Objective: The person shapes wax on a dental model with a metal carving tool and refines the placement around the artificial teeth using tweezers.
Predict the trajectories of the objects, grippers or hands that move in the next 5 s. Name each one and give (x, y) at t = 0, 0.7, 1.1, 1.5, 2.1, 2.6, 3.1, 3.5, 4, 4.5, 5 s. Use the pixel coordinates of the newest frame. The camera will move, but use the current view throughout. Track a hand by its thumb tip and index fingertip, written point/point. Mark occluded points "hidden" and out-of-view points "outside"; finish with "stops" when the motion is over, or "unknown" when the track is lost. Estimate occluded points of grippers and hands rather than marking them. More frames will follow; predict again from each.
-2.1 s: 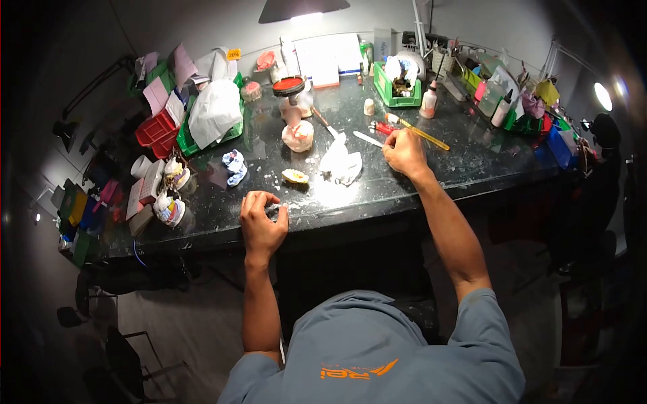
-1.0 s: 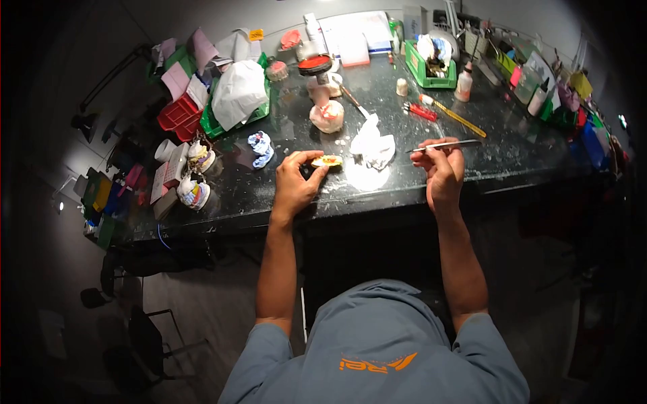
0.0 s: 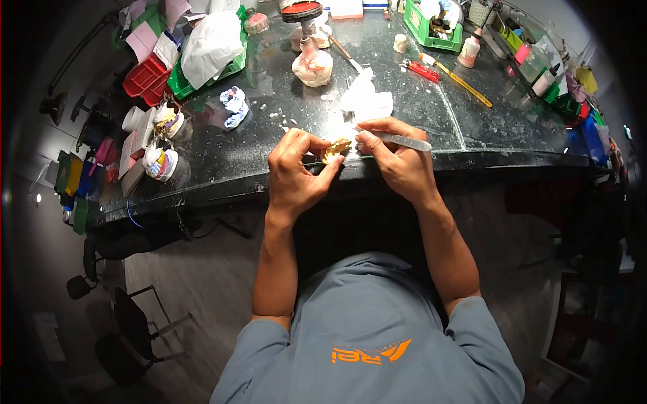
yellow dental model with pink wax: (337, 150) (336, 156) (335, 157) (335, 160) (334, 161) (334, 161) (334, 160) (334, 160) (336, 159) (316, 118) (306, 91)
flat-handled metal carving scalpel: (392, 138) (392, 145) (391, 164) (385, 174) (383, 175) (384, 175) (382, 177) (382, 176) (383, 178) (393, 131) (371, 88)
left hand: (336, 158)/(325, 146) (340, 161)/(324, 155) (341, 162)/(320, 158) stops
right hand: (361, 136)/(358, 129) (363, 139)/(362, 135) (350, 150)/(357, 147) (351, 154)/(361, 159) (350, 155)/(362, 161) (350, 156)/(362, 162) (350, 157)/(362, 162) (347, 158)/(361, 160) (348, 158)/(362, 161) (351, 126)/(357, 125) (334, 91)/(339, 85)

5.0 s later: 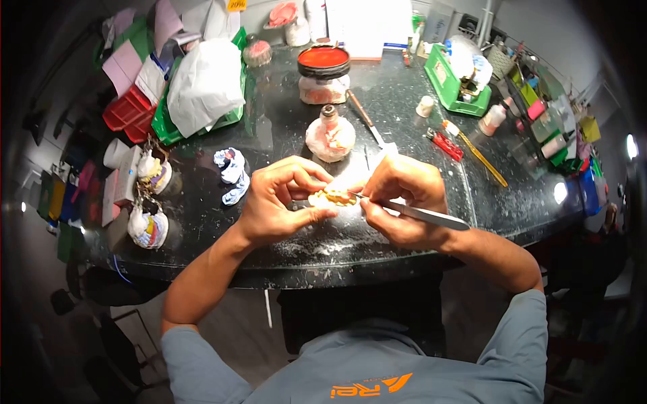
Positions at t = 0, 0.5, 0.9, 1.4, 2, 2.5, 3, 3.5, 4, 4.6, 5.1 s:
yellow dental model with pink wax: (333, 198) (323, 210) (322, 214) (322, 215) (321, 217) (321, 216) (321, 217) (321, 213) (320, 206) (321, 213) (321, 214)
flat-handled metal carving scalpel: (412, 212) (386, 221) (385, 226) (385, 225) (383, 227) (383, 227) (382, 227) (381, 227) (384, 214) (380, 219) (380, 224)
left hand: (330, 215)/(319, 194) (327, 221)/(308, 208) (325, 225)/(306, 211) (325, 225)/(307, 211) (325, 228)/(308, 213) (327, 227)/(308, 212) (325, 226)/(309, 212) (325, 225)/(308, 208) (322, 221)/(306, 203) (326, 223)/(309, 211) (327, 224)/(307, 210)
right hand: (367, 203)/(374, 198) (353, 215)/(360, 212) (349, 217)/(358, 215) (347, 218)/(357, 216) (345, 218)/(358, 220) (346, 219)/(357, 219) (346, 221)/(357, 219) (345, 222)/(356, 218) (348, 212)/(359, 209) stops

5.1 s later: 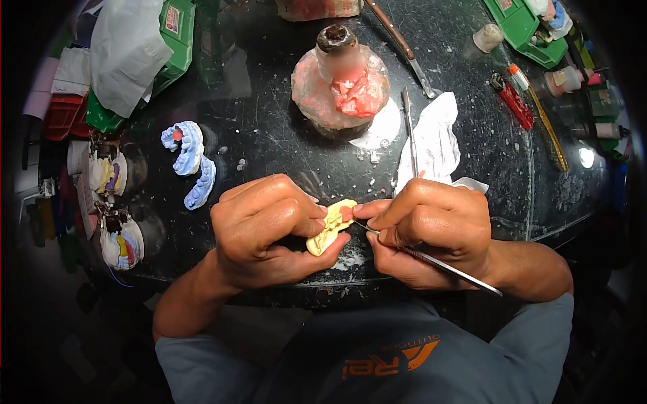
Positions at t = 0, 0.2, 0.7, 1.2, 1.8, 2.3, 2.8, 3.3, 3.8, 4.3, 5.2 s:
yellow dental model with pink wax: (332, 226) (331, 227) (331, 226) (330, 227) (330, 206) (334, 213) (335, 221) (333, 219) stops
flat-handled metal carving scalpel: (429, 260) (428, 261) (428, 260) (427, 259) (446, 240) (443, 239) (437, 249) (435, 253) (433, 257) (434, 259) (433, 263)
left hand: (342, 236)/(308, 230) (342, 234)/(313, 229) (342, 233)/(315, 227) (340, 232)/(315, 225) (329, 224)/(316, 190) (341, 242)/(317, 201) (345, 245)/(320, 212) (343, 242)/(316, 207) stops
right hand: (374, 234)/(396, 241) (373, 238)/(395, 243) (374, 239)/(392, 242) (374, 240)/(394, 243) (382, 219)/(404, 223) (380, 219)/(401, 225) (376, 224)/(394, 231) (375, 234)/(390, 236) (376, 236)/(391, 238) (378, 236)/(395, 240) (377, 242)/(394, 242)

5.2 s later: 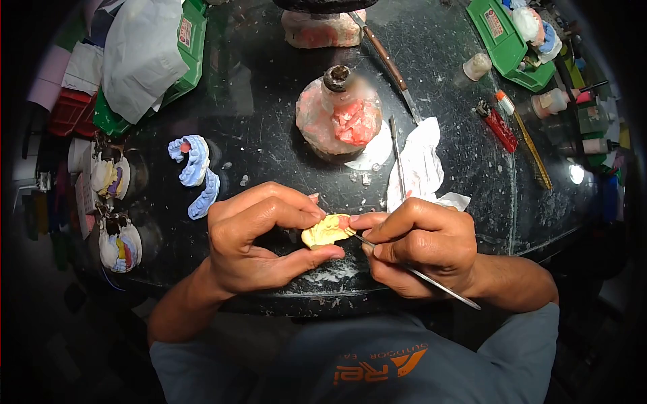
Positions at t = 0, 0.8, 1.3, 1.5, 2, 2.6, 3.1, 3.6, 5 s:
flat-handled metal carving scalpel: (417, 273) (427, 274) (413, 298) (416, 293) (417, 270) (417, 269) (422, 269) (421, 273) (417, 262)
left hand: (335, 255)/(313, 223) (332, 250)/(316, 233) (335, 249)/(314, 232) (334, 249)/(313, 237) (333, 249)/(317, 243) (332, 248)/(316, 242) (333, 250)/(315, 240) (334, 248)/(319, 241) (340, 266)/(345, 203)
right hand: (367, 254)/(382, 254) (374, 253)/(394, 256) (367, 281)/(383, 279) (369, 275)/(385, 277) (370, 249)/(383, 253) (368, 248)/(383, 254) (371, 247)/(389, 253) (370, 251)/(389, 255) (371, 249)/(379, 247)

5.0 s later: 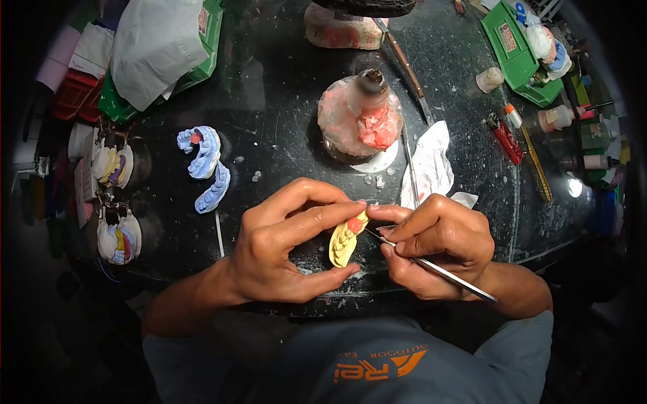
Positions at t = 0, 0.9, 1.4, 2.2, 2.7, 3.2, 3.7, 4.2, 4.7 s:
yellow dental model with pink wax: (346, 239) (348, 245) (348, 244) (348, 245) (336, 250) (336, 251) (339, 252) (340, 252) (345, 251)
flat-handled metal carving scalpel: (430, 266) (427, 276) (425, 276) (429, 274) (425, 271) (426, 274) (430, 273) (428, 276) (427, 282)
left hand: (352, 267)/(363, 205) (356, 274)/(363, 206) (357, 275)/(362, 205) (355, 277)/(363, 209) (336, 281)/(357, 216) (334, 283)/(355, 217) (344, 283)/(358, 219) (347, 284)/(356, 217) (356, 284)/(355, 218)
right hand: (386, 251)/(395, 249) (380, 254)/(399, 259) (378, 254)/(397, 260) (381, 258)/(394, 258) (377, 261)/(387, 257) (377, 264)/(388, 262) (382, 259)/(404, 265) (381, 261)/(394, 262) (379, 262)/(402, 268)

